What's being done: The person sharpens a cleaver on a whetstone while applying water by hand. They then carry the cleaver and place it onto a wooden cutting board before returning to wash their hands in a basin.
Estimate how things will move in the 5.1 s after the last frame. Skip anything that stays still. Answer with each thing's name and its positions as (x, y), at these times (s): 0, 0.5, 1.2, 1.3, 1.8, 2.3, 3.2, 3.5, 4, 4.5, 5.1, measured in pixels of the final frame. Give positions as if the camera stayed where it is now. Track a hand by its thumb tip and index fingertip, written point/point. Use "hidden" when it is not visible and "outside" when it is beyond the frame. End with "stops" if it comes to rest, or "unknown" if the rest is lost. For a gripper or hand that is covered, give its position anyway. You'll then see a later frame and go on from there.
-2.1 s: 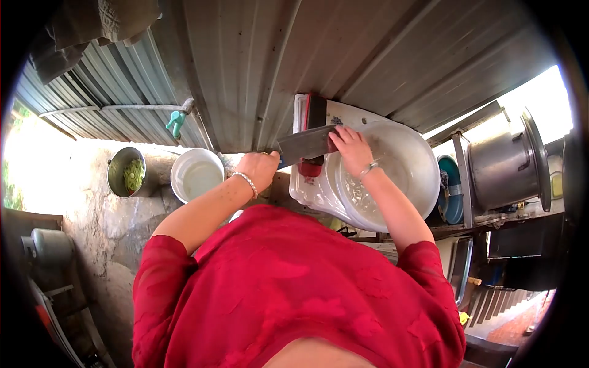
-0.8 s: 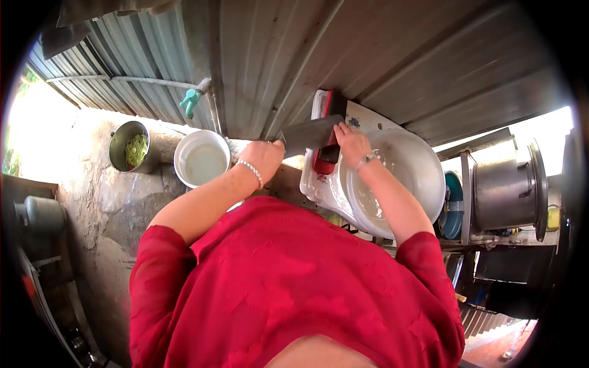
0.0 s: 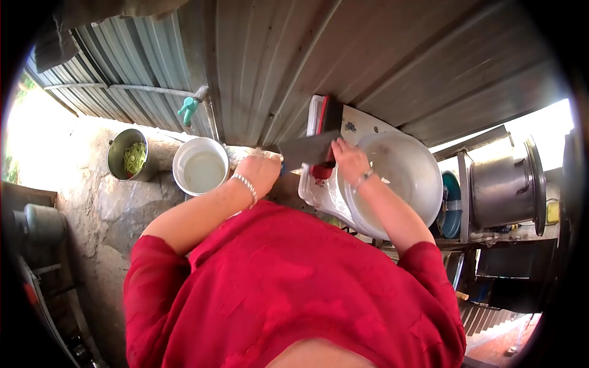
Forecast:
cleaver with blue handle: (306, 151) (312, 138) (308, 156) (311, 140) (326, 141) (335, 147) (337, 161) (342, 145) (339, 144) (333, 155) (327, 142)
left hand: (267, 170)/(269, 164) (271, 161)/(272, 154) (266, 171)/(267, 166) (272, 157)/(273, 153) (282, 141)/(282, 137) (293, 132)/(293, 130) (299, 138)/(301, 135) (302, 124)/(303, 122) (297, 122)/(299, 121) (292, 135)/(293, 133) (284, 132)/(284, 130)
right hand: (340, 156)/(336, 143) (343, 144)/(339, 131) (340, 161)/(337, 148) (342, 146)/(339, 136) (351, 160)/(353, 154) (354, 172)/(356, 167) (348, 200)/(354, 186) (354, 181)/(357, 167) (354, 176)/(357, 163) (351, 187)/(356, 174) (350, 168)/(352, 158)

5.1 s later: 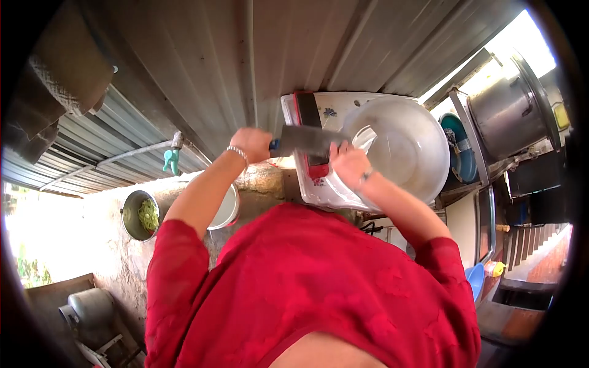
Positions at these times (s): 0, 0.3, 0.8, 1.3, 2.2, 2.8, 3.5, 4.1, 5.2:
cleaver with blue handle: (308, 142) (307, 157) (303, 164) (303, 130) (311, 133) (347, 110) (319, 139) (320, 144) (333, 150)
left hand: (264, 150)/(263, 147) (260, 160)/(260, 159) (257, 170)/(256, 167) (260, 152)/(259, 151) (269, 156)/(267, 150) (330, 169)/(322, 158) (293, 141)/(295, 123) (296, 142)/(299, 124) (310, 139)/(316, 127)
right hand: (341, 158)/(339, 147) (341, 167)/(341, 158) (337, 174)/(334, 162) (379, 143)/(376, 147) (368, 157)/(366, 155) (328, 138)/(325, 141) (339, 170)/(334, 144) (344, 177)/(336, 148) (347, 183)/(345, 155)

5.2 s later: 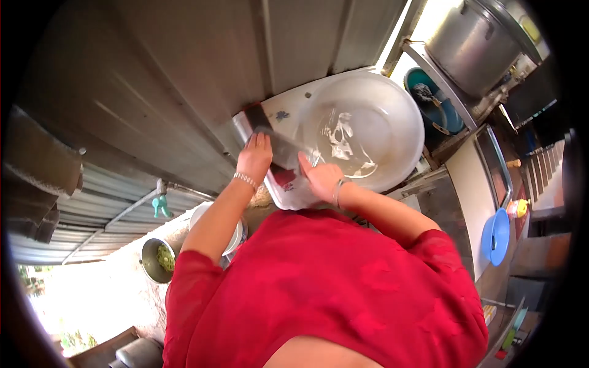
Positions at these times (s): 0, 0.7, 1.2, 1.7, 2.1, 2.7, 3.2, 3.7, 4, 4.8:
cleaver with blue handle: (288, 153) (287, 156) (290, 163) (291, 166) (291, 168) (278, 144) (274, 141) (272, 141) (277, 150) (277, 166)
left hand: (263, 150)/(265, 136) (261, 154)/(263, 142) (264, 161)/(267, 148) (265, 168)/(267, 152) (266, 168)/(268, 154) (253, 147)/(256, 135) (249, 142)/(251, 132) (246, 142)/(247, 133) (251, 153)/(252, 141) (251, 172)/(252, 157)
right hand: (313, 179)/(302, 153) (317, 182)/(305, 156) (322, 186)/(309, 161) (323, 191)/(310, 165) (322, 186)/(308, 162) (309, 167)/(295, 144) (301, 162)/(287, 138) (301, 163)/(286, 137) (307, 169)/(292, 147) (314, 181)/(293, 161)

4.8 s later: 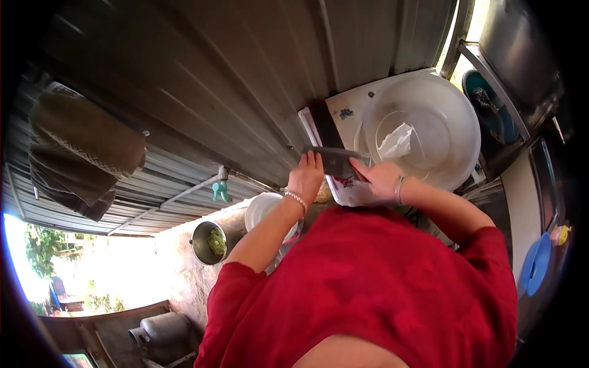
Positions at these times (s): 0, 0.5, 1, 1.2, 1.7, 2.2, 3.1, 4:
cleaver with blue handle: (339, 162) (357, 153) (360, 129) (335, 145) (349, 116) (338, 134) (331, 153) (313, 157)
left hand: (313, 166)/(315, 151) (333, 157)/(335, 145) (351, 185)/(345, 186) (338, 195)/(334, 194) (359, 177)/(352, 169) (333, 185)/(323, 179) (309, 195)/(305, 183) (283, 189)/(293, 165)
right hand: (372, 180)/(354, 159) (390, 177)/(373, 152) (368, 155)/(368, 154) (355, 164)/(358, 164) (351, 142)/(350, 143) (403, 133)/(401, 138) (359, 142)/(346, 132) (342, 149)/(329, 141)

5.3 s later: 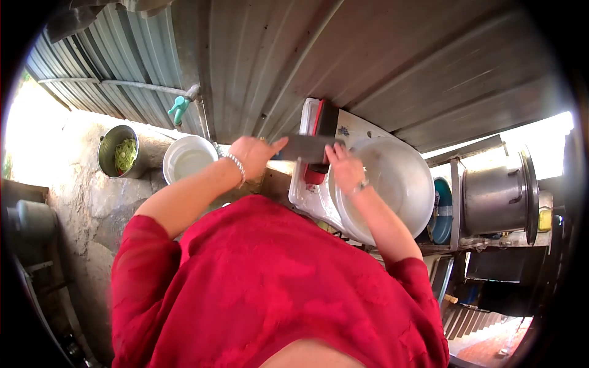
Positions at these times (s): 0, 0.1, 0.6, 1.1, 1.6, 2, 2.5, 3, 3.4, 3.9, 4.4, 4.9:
cleaver with blue handle: (306, 149) (311, 137) (318, 136) (316, 145) (317, 155) (324, 150) (332, 164) (331, 176) (335, 168) (326, 173) (310, 165) (328, 126)
left hand: (260, 156)/(287, 137) (265, 144)/(291, 125) (274, 141)/(298, 126) (269, 146)/(297, 132) (268, 151)/(298, 140) (274, 141)/(304, 132) (284, 150)/(314, 145) (288, 152)/(320, 152) (292, 144)/(323, 144) (277, 152)/(309, 151) (256, 160)/(285, 148) (287, 153)/(284, 145)
right hand: (336, 163)/(329, 146) (339, 151)/(333, 135) (343, 152)/(340, 137) (342, 162)/(340, 147) (341, 175)/(341, 162) (344, 171)/(345, 158) (350, 186)/(352, 178) (347, 202)/(351, 188) (348, 199)/(352, 183) (341, 197)/(346, 186) (332, 184)/(333, 168) (324, 174)/(332, 165)

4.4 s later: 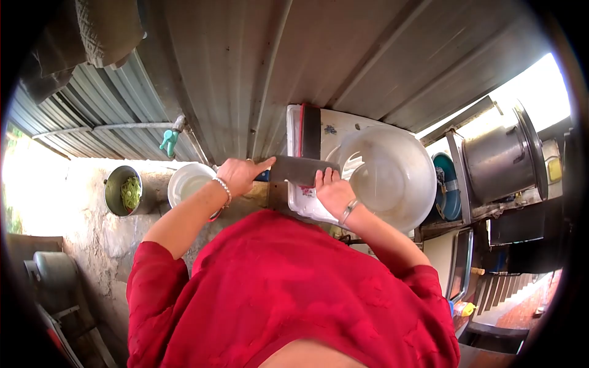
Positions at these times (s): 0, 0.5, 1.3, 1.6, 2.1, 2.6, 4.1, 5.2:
cleaver with blue handle: (300, 171) (310, 129) (324, 152) (319, 173) (319, 173) (319, 169) (319, 141) (318, 152)
left hand: (248, 177)/(273, 160) (276, 164)/(272, 156) (310, 176)/(328, 158) (296, 176)/(307, 161) (300, 168)/(305, 160) (304, 160)/(306, 155) (304, 137)/(306, 134) (299, 143)/(308, 134)
right hand: (326, 184)/(324, 169) (315, 177)/(321, 166) (345, 191)/(352, 185) (344, 210)/(337, 182) (341, 211)/(331, 182) (337, 208)/(329, 178) (335, 184)/(329, 155) (358, 174)/(354, 177)

